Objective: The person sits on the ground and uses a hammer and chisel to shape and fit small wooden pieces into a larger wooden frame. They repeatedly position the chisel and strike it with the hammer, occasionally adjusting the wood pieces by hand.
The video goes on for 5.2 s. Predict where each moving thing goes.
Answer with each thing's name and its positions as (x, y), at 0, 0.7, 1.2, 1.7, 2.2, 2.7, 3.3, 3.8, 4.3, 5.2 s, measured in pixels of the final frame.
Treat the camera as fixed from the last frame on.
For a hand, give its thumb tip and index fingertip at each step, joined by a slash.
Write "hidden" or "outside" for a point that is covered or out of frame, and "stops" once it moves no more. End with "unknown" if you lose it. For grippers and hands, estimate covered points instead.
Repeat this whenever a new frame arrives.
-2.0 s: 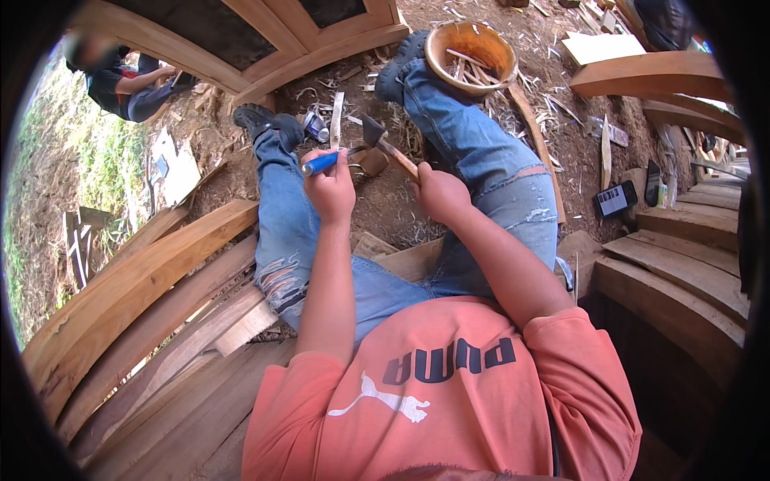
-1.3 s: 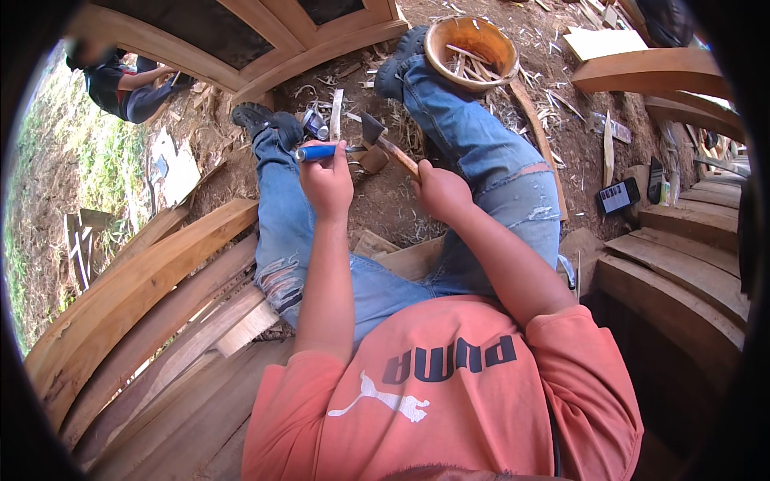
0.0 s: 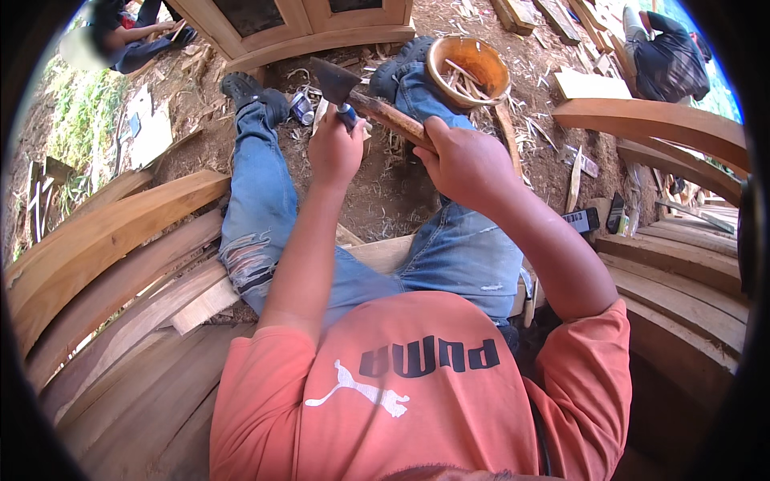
blue-handled chisel: (348, 119) (346, 122) (344, 120) (330, 119) (323, 113) (320, 117) (311, 123) (307, 133) (316, 131) (326, 116)
wooden-handled hatchet hammer: (383, 112) (387, 126) (366, 98) (387, 119) (382, 147) stops
left hand: (361, 122)/(343, 109) (356, 125)/(344, 120) (356, 126)/(342, 120) (346, 119)/(332, 116) (340, 112)/(324, 114) (334, 115)/(319, 116) (322, 114)/(310, 118) (320, 126)/(309, 128) (331, 124)/(319, 126) (341, 118)/(329, 115)
right hand: (420, 147)/(440, 140) (419, 161)/(440, 152) (408, 145)/(431, 136) (395, 160)/(413, 155) (393, 181)/(406, 179) (387, 185)/(400, 181) stops

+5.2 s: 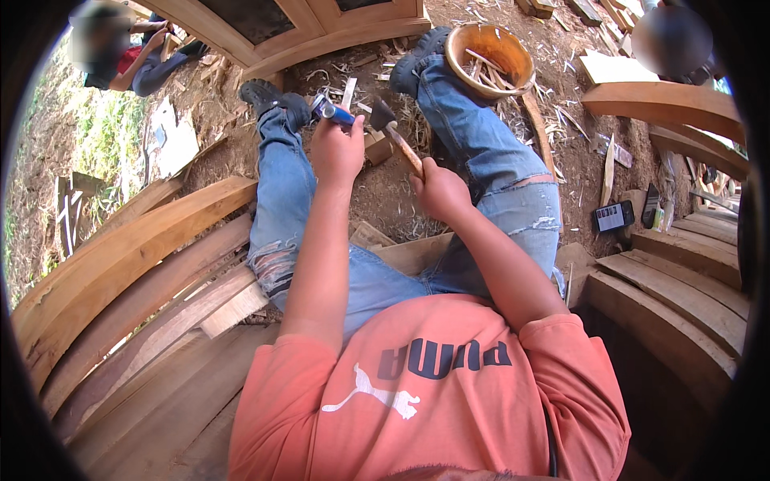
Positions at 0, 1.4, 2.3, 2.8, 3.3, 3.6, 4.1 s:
blue-handled chisel: (345, 118) (351, 116) (329, 121) (299, 124) (341, 163) stops
wooden-handled hatchet hammer: (403, 146) (379, 112) (421, 133) (418, 150) (440, 149) (426, 153) (415, 156)
left hand: (361, 119)/(348, 117) (362, 119)/(348, 113) (345, 118)/(334, 123) (318, 121)/(307, 125) (349, 164)/(339, 168) (347, 163)/(341, 170) (345, 160)/(336, 167)
right hand: (415, 178)/(428, 173) (410, 148)/(429, 140) (422, 162)/(435, 157) (423, 175)/(437, 170) (432, 170)/(440, 161) (421, 171)/(419, 160) (414, 176)/(412, 165)

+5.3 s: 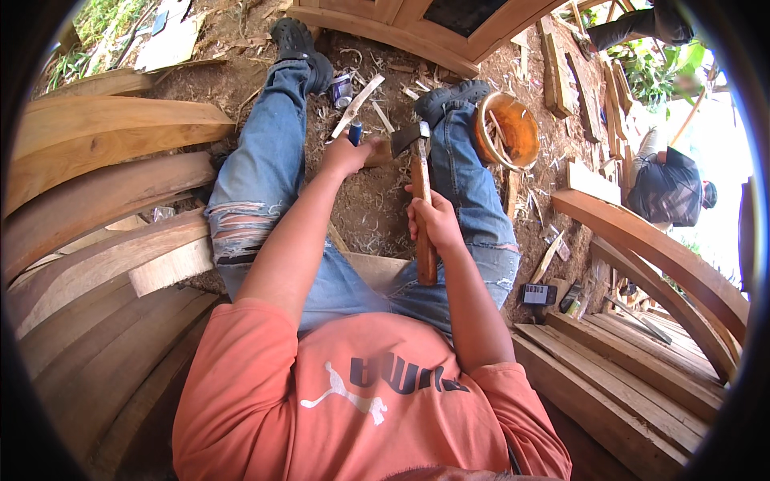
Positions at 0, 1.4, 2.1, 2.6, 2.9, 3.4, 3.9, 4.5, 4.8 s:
blue-handled chisel: (354, 139) (337, 154) stops
wooden-handled hatchet hammer: (421, 190) (415, 189) (404, 190) (405, 190) (403, 193) (405, 187) (433, 167) (430, 179) (428, 178)
small wooden block: (378, 152) (382, 150) (381, 156) (381, 156) (381, 156) (379, 152) (396, 113) (397, 138) (397, 134)
left hand: (378, 138)/(357, 145) (381, 153)/(358, 149) (410, 174)/(411, 188) (412, 169)/(411, 186) (410, 172)/(411, 189) (374, 155)/(368, 134) (395, 124)/(391, 111) (394, 151)/(389, 125) (395, 142)/(392, 128)
right hand: (414, 201)/(407, 188) (403, 198)/(407, 203) (393, 219)/(395, 210) (395, 245)/(399, 242) (396, 247)/(399, 247) (398, 239)/(402, 238) (447, 220)/(429, 219) (434, 218)/(419, 227) (436, 217)/(420, 226)

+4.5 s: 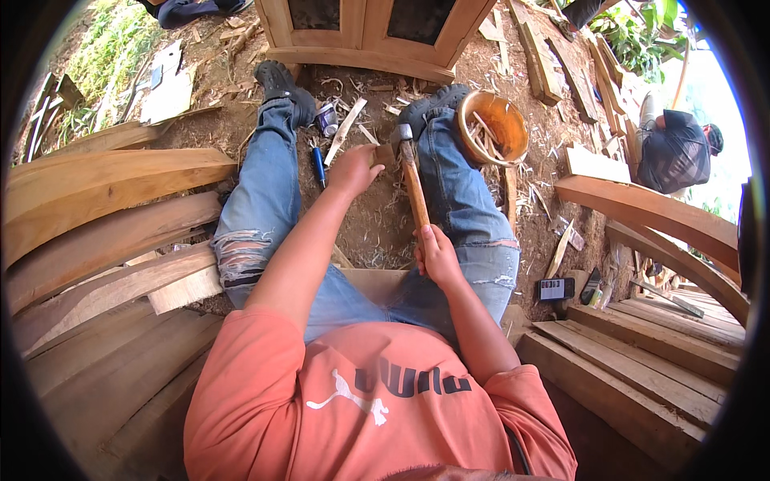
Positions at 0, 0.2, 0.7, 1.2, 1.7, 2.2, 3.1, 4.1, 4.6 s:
wooden-handled hatchet hammer: (415, 190) (412, 188) (397, 200) (383, 148) (367, 138) (375, 158) (409, 209) (412, 207) (403, 203)
small wooden block: (381, 156) (379, 152) (366, 164) (340, 103) (333, 106) (346, 130) (371, 179) (374, 168) (371, 168)
left hand: (380, 169)/(372, 145) (379, 160)/(374, 148) (366, 169)/(364, 162) (343, 112)/(337, 102) (334, 109)/(328, 99) (344, 132)/(340, 126) (334, 154)/(332, 151) (370, 181)/(365, 168) (369, 181)/(364, 167)
right hand: (424, 226)/(413, 238) (424, 225)/(413, 236) (413, 232)/(406, 247) (401, 198)/(399, 214) (385, 179)/(381, 196) (390, 194)/(385, 213) (425, 248)/(415, 263) (424, 246)/(409, 258) (416, 242)/(404, 255)

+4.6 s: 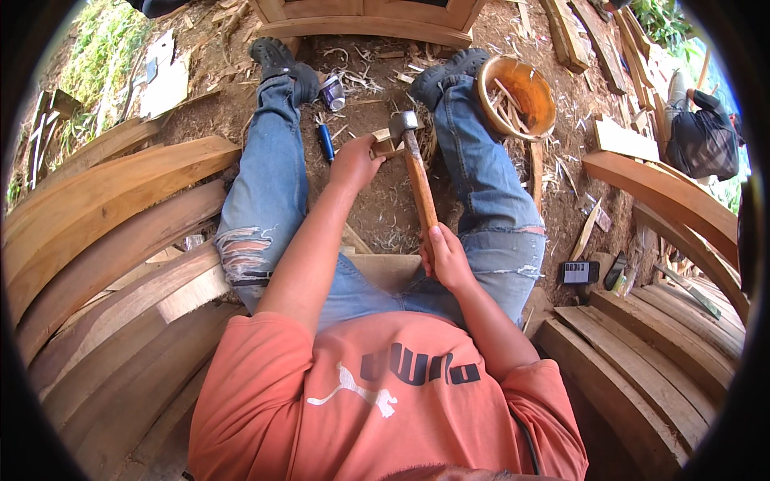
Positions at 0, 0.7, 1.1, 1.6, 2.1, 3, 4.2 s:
wooden-handled hatchet hammer: (419, 183) (417, 183) (413, 184) (421, 179) (433, 181) (427, 153) (431, 128)
small wooden block: (384, 143) (382, 144) (381, 145) (384, 142) (390, 142) (386, 107) (387, 92)
left hand: (381, 158)/(376, 143) (380, 156)/(377, 142) (379, 156)/(378, 139) (380, 154)/(375, 143) (385, 152)/(380, 147) (384, 123)/(377, 111) (390, 103)/(380, 92)
right hand: (433, 226)/(421, 239) (430, 226)/(426, 243) (425, 225)/(420, 242) (425, 217)/(417, 224) (414, 150)/(422, 160) (403, 123)/(421, 126) (407, 105)/(426, 111)

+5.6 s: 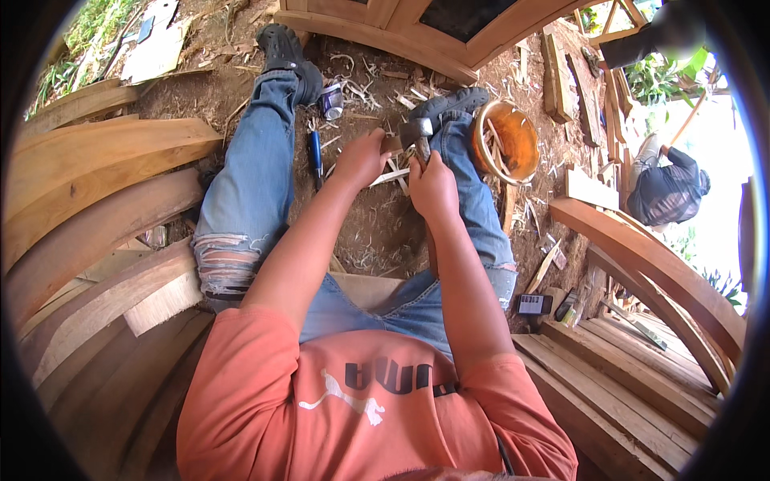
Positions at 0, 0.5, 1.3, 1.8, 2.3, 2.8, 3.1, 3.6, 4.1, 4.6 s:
wooden-handled hatchet hammer: (427, 180) (426, 182) (395, 165) (397, 168) (404, 172) (390, 181) (409, 179) (394, 174) (412, 173) (414, 175)
small wooden block: (391, 144) (390, 147) hidden hidden (376, 148) (376, 148) (376, 148) (374, 150) stops
left hand: (387, 154)/(379, 142) (386, 156)/(379, 143) (400, 238)/(399, 243) (401, 239)/(395, 236) (405, 230)/(406, 227) (400, 243)/(394, 238) (367, 238)/(362, 231) (362, 140)/(359, 130) (365, 144)/(371, 134) (365, 144)/(368, 136)
right hand: (413, 158)/(426, 161) (411, 163)/(425, 170) (385, 152)/(393, 157) (385, 155)/(394, 159) (397, 223)/(407, 207) (388, 225)/(389, 206) (397, 218)/(395, 206) (388, 218)/(389, 205) (402, 213)/(399, 201) (403, 213)/(399, 202)

